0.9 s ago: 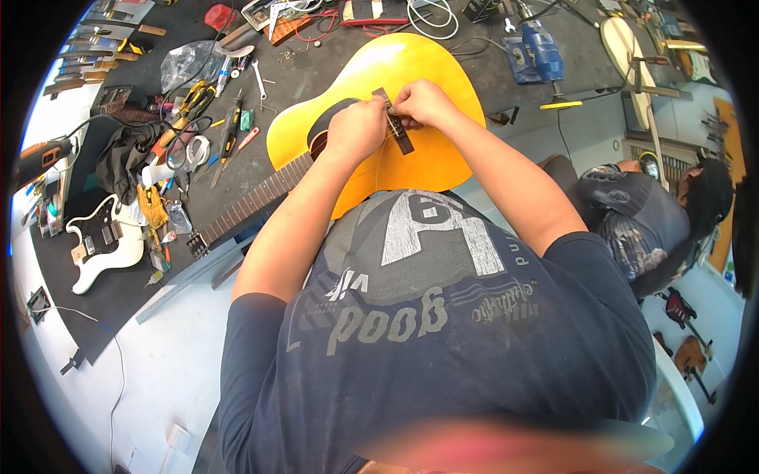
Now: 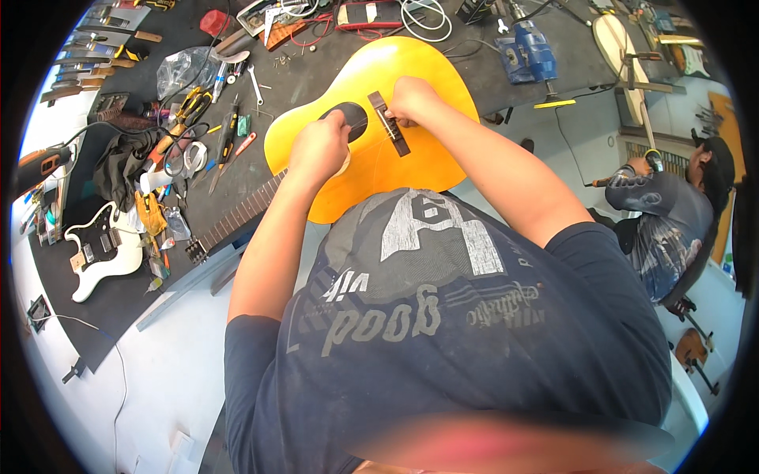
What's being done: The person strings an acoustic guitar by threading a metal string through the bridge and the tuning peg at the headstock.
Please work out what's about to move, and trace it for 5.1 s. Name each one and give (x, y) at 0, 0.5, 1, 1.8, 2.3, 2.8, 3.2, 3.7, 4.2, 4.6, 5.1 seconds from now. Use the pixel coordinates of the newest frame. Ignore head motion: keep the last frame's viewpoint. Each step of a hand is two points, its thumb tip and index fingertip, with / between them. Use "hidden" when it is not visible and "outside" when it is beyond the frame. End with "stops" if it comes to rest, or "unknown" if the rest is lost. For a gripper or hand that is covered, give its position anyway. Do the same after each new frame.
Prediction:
thin metal guitar string: (359, 128) (364, 117) (377, 147) (376, 150) (379, 134) (369, 123) (365, 121) (345, 129) (373, 122) stops
left hand: (346, 124)/(337, 126) (357, 100)/(349, 93) (376, 106)/(372, 106) (374, 109)/(372, 109) (378, 108)/(376, 109) (360, 118)/(358, 119) (353, 117)/(350, 120) (340, 134)/(333, 133) (375, 112)/(366, 101) (380, 116)/(366, 121) (379, 118)/(371, 122)
right hand: (392, 110)/(401, 113) (390, 104)/(387, 102) (388, 100)/(384, 99) (388, 107)/(385, 103) (387, 106)/(389, 103) (386, 104)/(394, 105) (394, 105)/(400, 102) (388, 103)/(390, 94) (386, 113)/(386, 99) (392, 117)/(392, 99) (390, 116)/(396, 105)

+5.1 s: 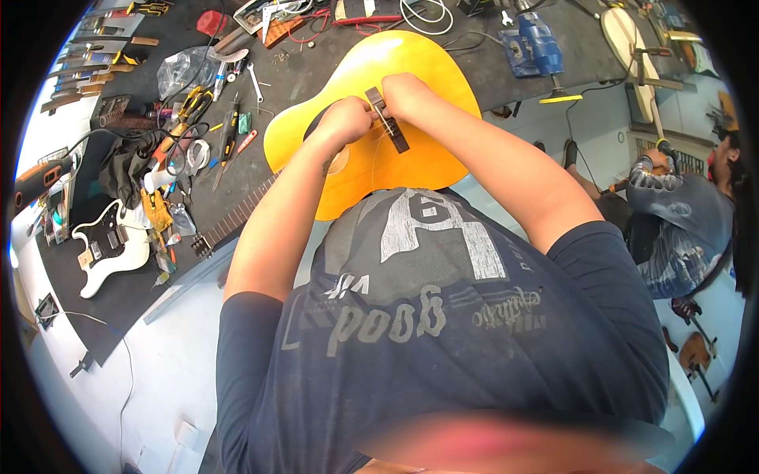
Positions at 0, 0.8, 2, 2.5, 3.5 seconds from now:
thin metal guitar string: (372, 121) (282, 184) (254, 174) (244, 215) (257, 239)
left hand: (375, 114)/(368, 119) (268, 193)/(264, 197) (191, 192)/(185, 184) (272, 199)/(271, 188) (219, 269)/(219, 268)
right hand: (389, 112)/(395, 101) (390, 102)/(392, 95) (391, 132)/(390, 128) (285, 184)/(278, 180) (331, 153)/(307, 120)

